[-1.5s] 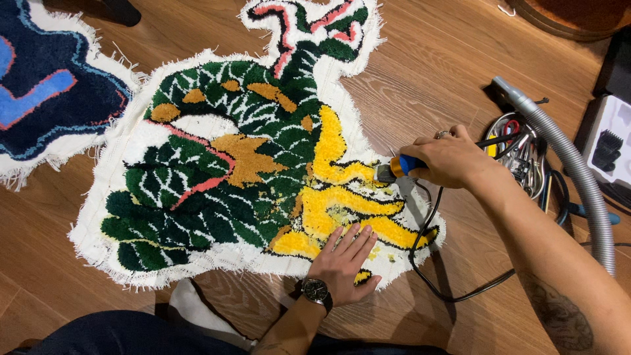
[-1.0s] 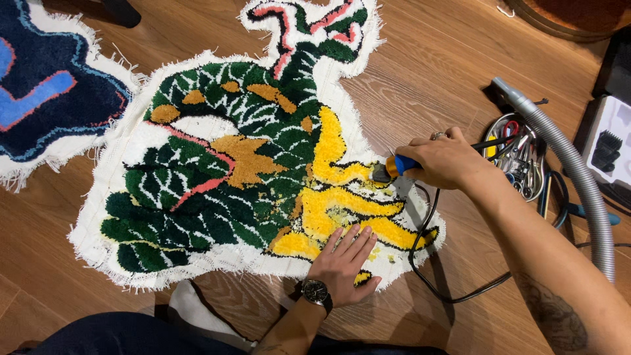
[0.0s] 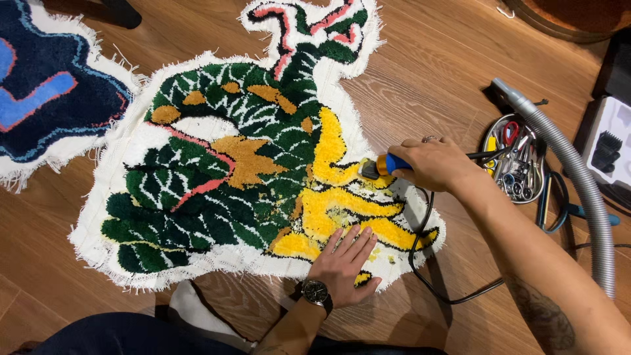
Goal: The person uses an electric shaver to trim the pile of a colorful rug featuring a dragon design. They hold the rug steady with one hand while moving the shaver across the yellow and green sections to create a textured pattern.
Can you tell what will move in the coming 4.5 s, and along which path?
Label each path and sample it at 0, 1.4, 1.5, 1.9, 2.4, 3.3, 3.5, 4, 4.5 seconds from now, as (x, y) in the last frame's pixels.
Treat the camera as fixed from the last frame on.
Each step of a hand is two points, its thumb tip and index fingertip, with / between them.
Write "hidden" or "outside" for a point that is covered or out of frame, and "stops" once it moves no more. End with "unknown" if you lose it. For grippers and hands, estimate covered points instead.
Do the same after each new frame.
right hand: (395, 174)/(393, 160) (398, 176)/(389, 155) (398, 174)/(390, 155) (393, 171)/(386, 155) (397, 173)/(388, 153) (391, 169)/(380, 149) (401, 165)/(383, 148) (393, 166)/(378, 147) (387, 166)/(372, 146)

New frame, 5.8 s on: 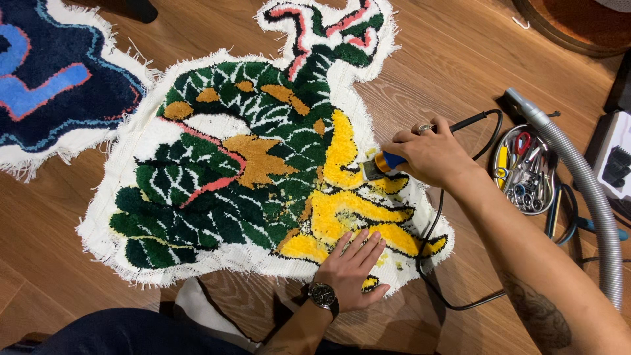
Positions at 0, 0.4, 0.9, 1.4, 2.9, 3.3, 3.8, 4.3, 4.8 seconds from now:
blue and gold corded electric shaver: (391, 160) (388, 161) (390, 159) (390, 161) (393, 165) (389, 167) (380, 169) (377, 172) (373, 171)
right hand: (395, 167)/(379, 147) (393, 168)/(378, 150) (392, 169)/(378, 148) (393, 170)/(381, 151) (388, 173)/(393, 167) (393, 176)/(383, 159) (377, 181)/(374, 165) (375, 182)/(377, 170) (367, 179)/(379, 181)

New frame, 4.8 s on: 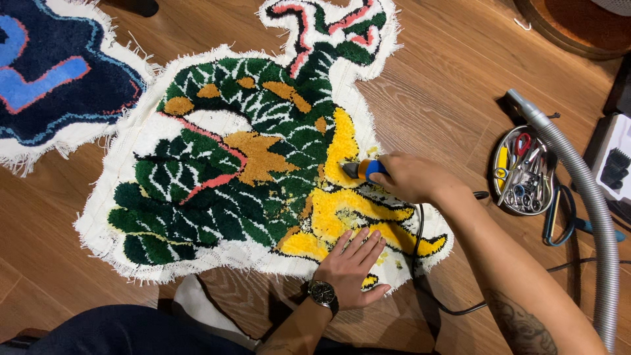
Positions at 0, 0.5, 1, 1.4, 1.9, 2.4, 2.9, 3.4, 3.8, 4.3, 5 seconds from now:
blue and gold corded electric shaver: (375, 170) (398, 151) (394, 142) (394, 144) (393, 148) (389, 152) (391, 152) (401, 147) (401, 143) (399, 145) (393, 147)
left hand: (390, 289)/(384, 239) (389, 289)/(384, 239) (391, 290)/(385, 240) (391, 289)/(386, 241) (391, 289)/(385, 241) (390, 291)/(385, 240) (391, 293)/(385, 241) (402, 268)/(386, 231) (353, 161)/(350, 145) (341, 148)/(329, 136) (321, 179)/(307, 144)
right hand: (368, 178)/(380, 180) (394, 165)/(399, 139) (397, 150)/(389, 130) (398, 151)/(388, 132) (397, 156)/(384, 138) (390, 162)/(379, 141) (393, 164)/(383, 141) (404, 158)/(395, 133) (403, 157)/(398, 129) (402, 159)/(396, 131) (395, 159)/(390, 136)

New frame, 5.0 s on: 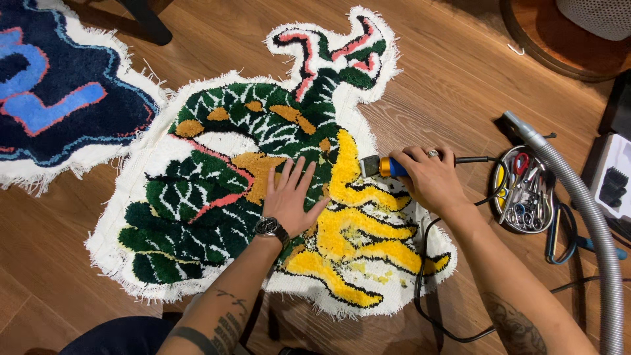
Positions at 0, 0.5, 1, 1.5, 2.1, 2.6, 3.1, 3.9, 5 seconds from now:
blue and gold corded electric shaver: (397, 167) (393, 169) (388, 172) (392, 166) (388, 171) (385, 174) (380, 174) (392, 167) (399, 175)
right hand: (399, 178)/(394, 156) (396, 180)/(386, 157) (393, 182)/(383, 162) (399, 178)/(388, 155) (394, 184)/(385, 159) (390, 184)/(381, 162) (388, 185)/(374, 164) (397, 181)/(390, 158) (398, 187)/(394, 164)

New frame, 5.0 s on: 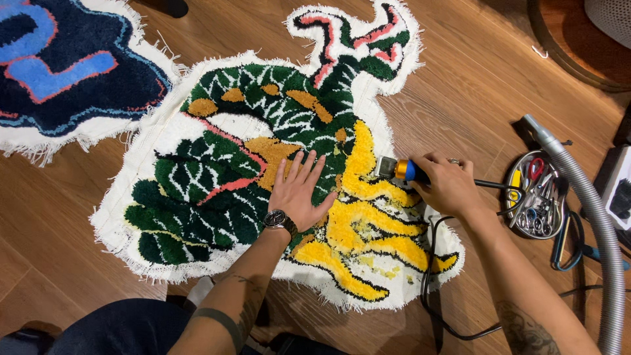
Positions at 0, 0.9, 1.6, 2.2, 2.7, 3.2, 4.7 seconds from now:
blue and gold corded electric shaver: (414, 172) (404, 195) (379, 195) (378, 191) (378, 189) (393, 195) (404, 191)
right hand: (412, 184)/(410, 160) (392, 197)/(402, 195) (377, 202)/(386, 195) (373, 198)/(379, 192) (372, 196)/(383, 188) (396, 198)/(400, 189) (401, 195)/(405, 185)

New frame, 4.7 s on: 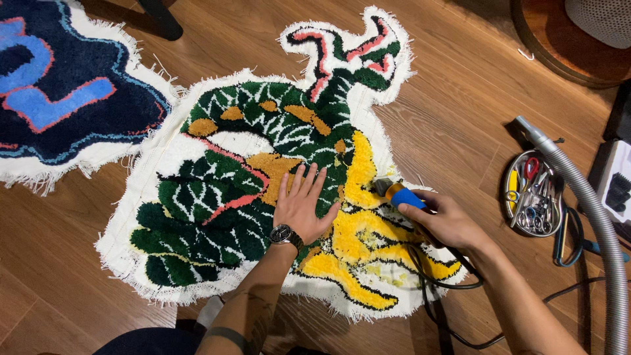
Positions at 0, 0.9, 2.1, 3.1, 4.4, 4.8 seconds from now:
blue and gold corded electric shaver: (406, 200) (470, 204) (461, 200) (454, 203) (459, 199) (454, 199)
right hand: (404, 205)/(407, 194) (467, 212)/(462, 191) (458, 212)/(458, 194) (452, 214)/(448, 195) stops

